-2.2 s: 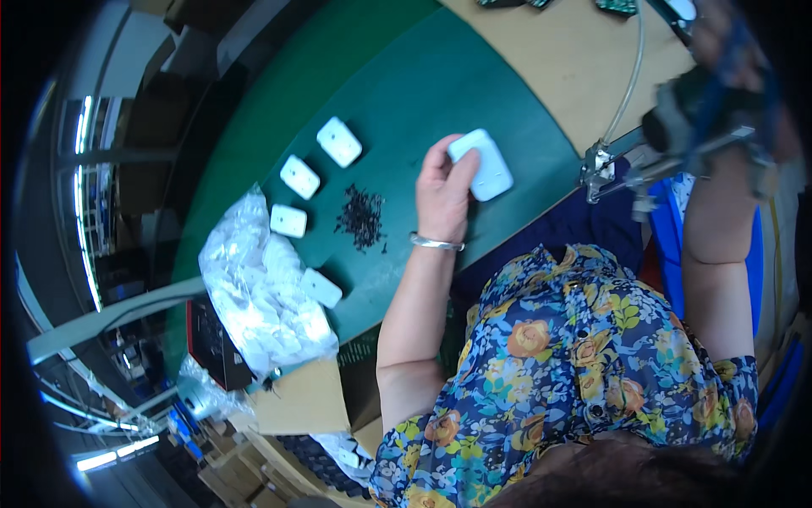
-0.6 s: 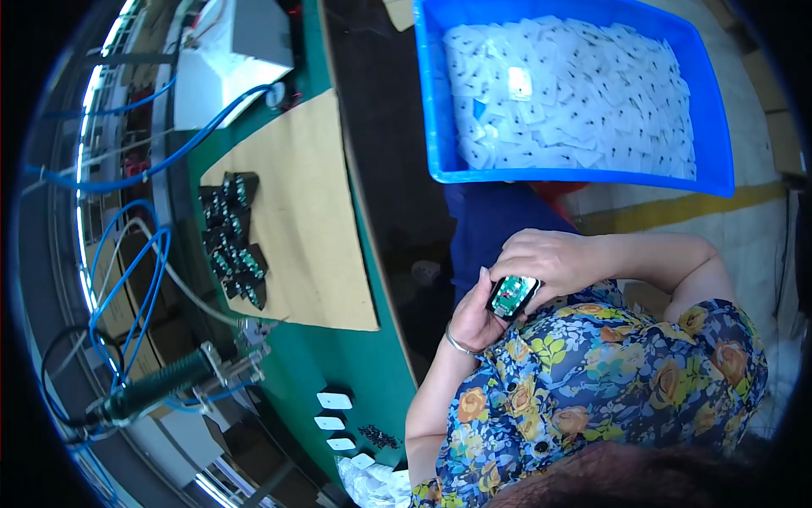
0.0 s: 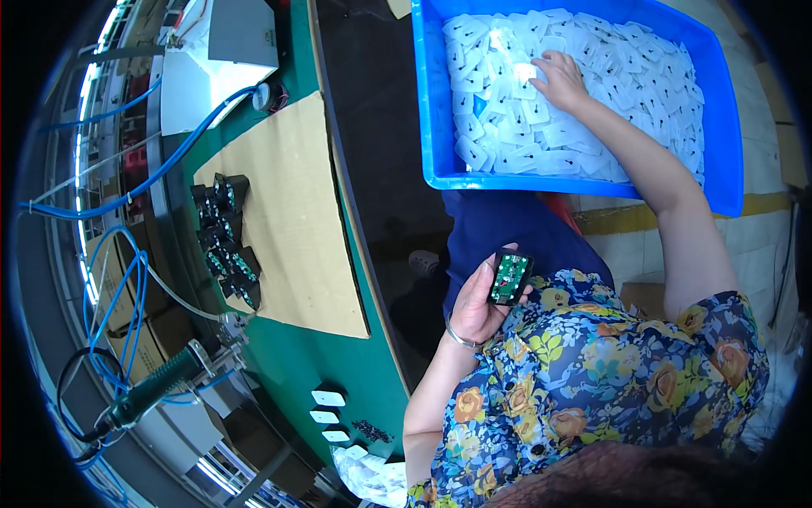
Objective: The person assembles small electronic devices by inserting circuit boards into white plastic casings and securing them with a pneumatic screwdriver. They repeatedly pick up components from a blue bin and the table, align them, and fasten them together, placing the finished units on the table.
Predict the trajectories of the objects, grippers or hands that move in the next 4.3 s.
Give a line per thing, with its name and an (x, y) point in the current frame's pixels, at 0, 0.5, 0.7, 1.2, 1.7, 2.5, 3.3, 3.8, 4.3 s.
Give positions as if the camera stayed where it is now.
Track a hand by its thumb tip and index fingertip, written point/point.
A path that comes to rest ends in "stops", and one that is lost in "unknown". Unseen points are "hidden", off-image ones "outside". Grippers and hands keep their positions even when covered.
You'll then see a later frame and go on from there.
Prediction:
black casing with circuit board: (510, 278) (492, 286) (489, 284) (451, 296) (460, 319) (448, 366) (481, 314) (472, 320) (471, 316)
white plastic cover: hidden hidden (540, 71) (449, 249) (458, 286) (352, 347) (330, 372) stops
left hand: (483, 262)/(513, 248) (472, 271)/(499, 252) (468, 271)/(495, 249) (438, 289)/(457, 252) (455, 309)/(472, 278) (440, 349)/(454, 317) (459, 315)/(477, 278) (453, 321)/(473, 286) (464, 302)/(475, 257)
right hand: (535, 77)/(534, 62) (534, 66)/(536, 60) (549, 55)/(553, 53) (486, 214)/(478, 218) (495, 242)/(483, 242) (375, 331)/(354, 324) (543, 128)/(537, 91) (532, 135)/(518, 99) (533, 251)/(478, 234)

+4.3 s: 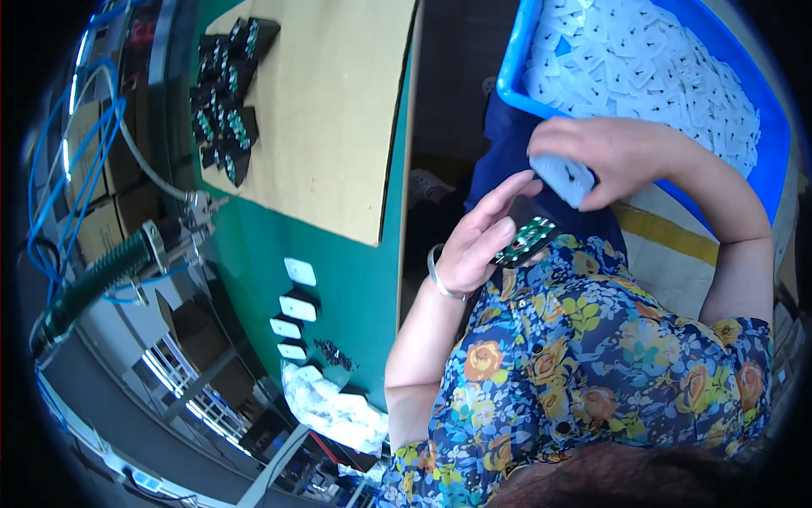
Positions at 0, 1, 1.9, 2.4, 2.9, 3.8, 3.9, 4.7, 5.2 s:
green pneumatic screwdriver: (112, 271) (112, 271) (112, 271) (112, 271) (112, 271) (215, 278) (221, 279) (264, 246) (289, 225)
black casing with circuit board: (525, 239) (443, 230) (530, 220) (477, 218) (454, 246) (424, 259) (430, 254) (427, 251) (418, 253)
white plastic cover: (562, 178) (492, 179) (489, 206) (487, 218) (457, 245) (424, 258) (430, 254) (426, 250) (416, 253)
left hand: (509, 221)/(529, 178) (474, 239)/(416, 200) (549, 239)/(513, 190) (498, 229)/(463, 192) (466, 237)/(442, 211) (432, 249)/(414, 220) (437, 245)/(421, 215) (431, 237)/(421, 207) (427, 237)/(413, 210)
right hand: (589, 200)/(541, 154) (528, 119)/(464, 145) (551, 171)/(505, 190) (505, 218)/(485, 189) (482, 241)/(457, 198) (93, 280)/(101, 264) (99, 274)/(108, 258) (132, 210)/(138, 202) (152, 166)/(154, 166)

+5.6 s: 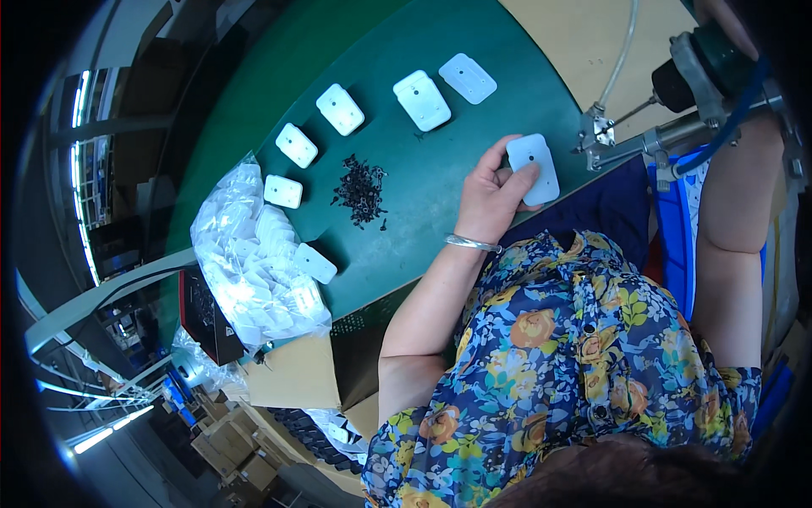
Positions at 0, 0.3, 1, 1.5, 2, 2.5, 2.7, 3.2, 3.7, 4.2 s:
green pneumatic screwdriver: (704, 70) (714, 116) (695, 121) (708, 122) (704, 125) (716, 103) (725, 58) hidden hidden hidden
black casing with circuit board: (532, 170) (565, 168) (571, 167) (568, 170) (572, 168) (475, 157) (425, 184) (430, 178) stops
white plastic cover: (533, 169) (566, 167) (574, 166) (571, 170) (577, 167) (475, 157) (424, 185) (433, 180) stops
black casing with circuit board: hidden hidden hidden hidden hidden hidden hidden hidden outside (653, 230)
left hand: (536, 169)/(526, 140) (560, 166)/(554, 140) (564, 158)/(559, 138) (561, 172)/(552, 143) (571, 171)/(560, 141) (482, 166)/(457, 129) (423, 195)/(395, 168) (550, 208)/(548, 184) (563, 221)/(567, 200) (633, 187)/(643, 205)

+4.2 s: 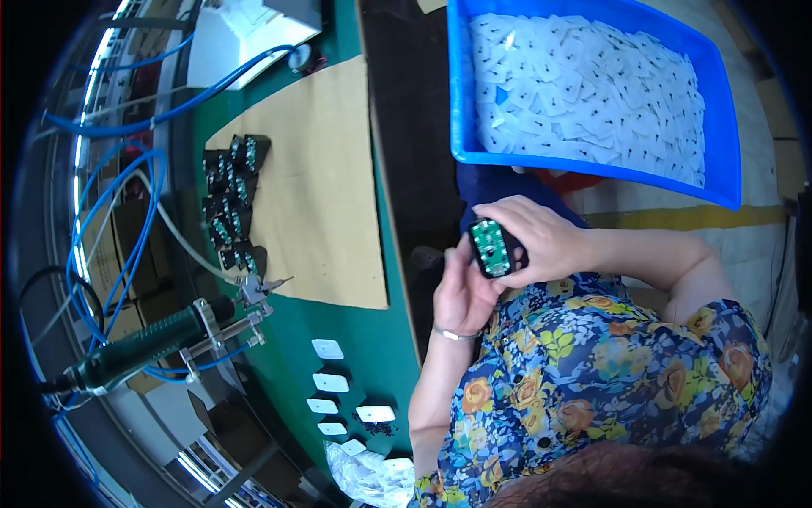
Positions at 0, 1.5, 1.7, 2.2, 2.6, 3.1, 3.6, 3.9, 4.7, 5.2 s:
green pneumatic screwdriver: (152, 343) (152, 343) (152, 343) (152, 343) (152, 343) (152, 343) (152, 343) (152, 343) (152, 343) (214, 355)
black casing with circuit board: (494, 248) (499, 262) (493, 264) (489, 268) (457, 300) (427, 295) (437, 279) (433, 275) (413, 310) (415, 313)
white plastic cover: hidden hidden hidden (520, 204) (463, 259) (461, 268) hidden hidden (413, 308) (416, 312)
left hand: (446, 252)/(481, 224) (475, 258)/(488, 231) (471, 260)/(484, 233) (462, 272)/(481, 223) (442, 298)/(454, 266) (442, 307)/(408, 287) (459, 283)/(412, 276) (458, 285)/(411, 273) (414, 313)/(382, 288) (406, 313)/(388, 295)
right hand: (504, 274)/(478, 208) (626, 109)/(640, 99) (617, 107)/(637, 96) (521, 223)/(527, 182) (475, 253)/(448, 239) (463, 204)/(416, 239) (461, 230)/(409, 237) (465, 240)/(408, 235) (425, 300)/(391, 274) (146, 249)/(139, 225)

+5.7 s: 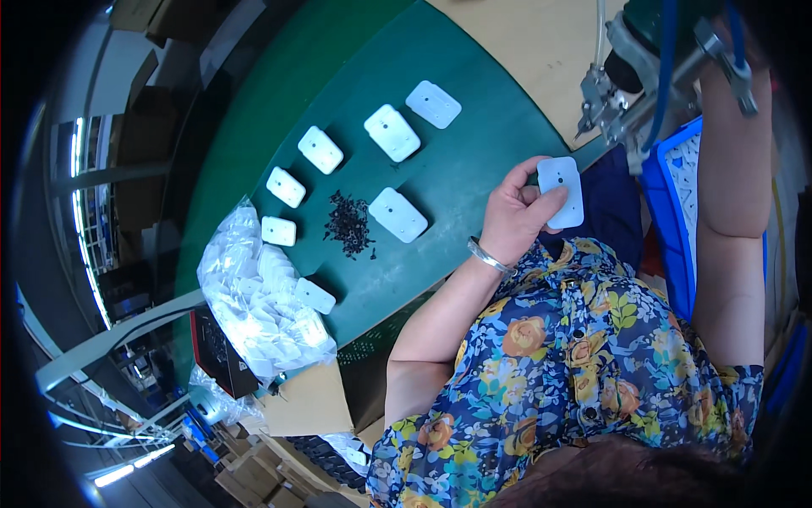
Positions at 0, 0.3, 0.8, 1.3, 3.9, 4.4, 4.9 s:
green pneumatic screwdriver: (647, 44) (672, 67) (660, 71) (642, 86) hidden hidden hidden
black casing with circuit board: (558, 193) (568, 188) (564, 185) (562, 183) (566, 177) (523, 193) (332, 384)
white plastic cover: (561, 192) (569, 187) (566, 184) (565, 183) (571, 177) (528, 195) (331, 386)
left hand: (563, 190)/(553, 161) (569, 186)/(560, 159) (566, 182)/(557, 157) (566, 181)/(556, 156) (567, 176)/(555, 152) (534, 187)/(517, 165) (329, 365)/(309, 353)

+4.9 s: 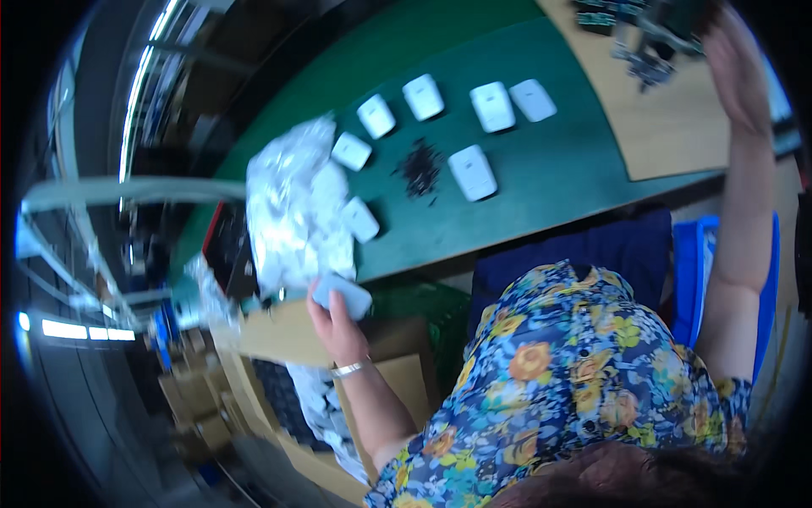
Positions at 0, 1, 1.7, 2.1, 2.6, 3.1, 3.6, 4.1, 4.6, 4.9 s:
black casing with circuit board: (343, 297) (448, 81) stops
white plastic cover: (343, 297) (447, 80) stops
black casing with circuit board: hidden hidden hidden hidden (492, 49) (559, 165) (596, 158) (604, 223) (611, 270) (651, 305)
brown cardboard sheet: (653, 108) (653, 108) (653, 108) (653, 108) (653, 108) (653, 108) (652, 85) (679, 117) (697, 147) (697, 147)
left hand: (344, 285)/(329, 269) (437, 62)/(417, 48) (554, 56)/(548, 25) (577, 36)/(554, 12) (502, 64)/(486, 36) (552, 179)/(552, 140) (598, 177)/(593, 141) (597, 246)/(607, 204) (587, 298)/(625, 241) (649, 265)/(657, 280)

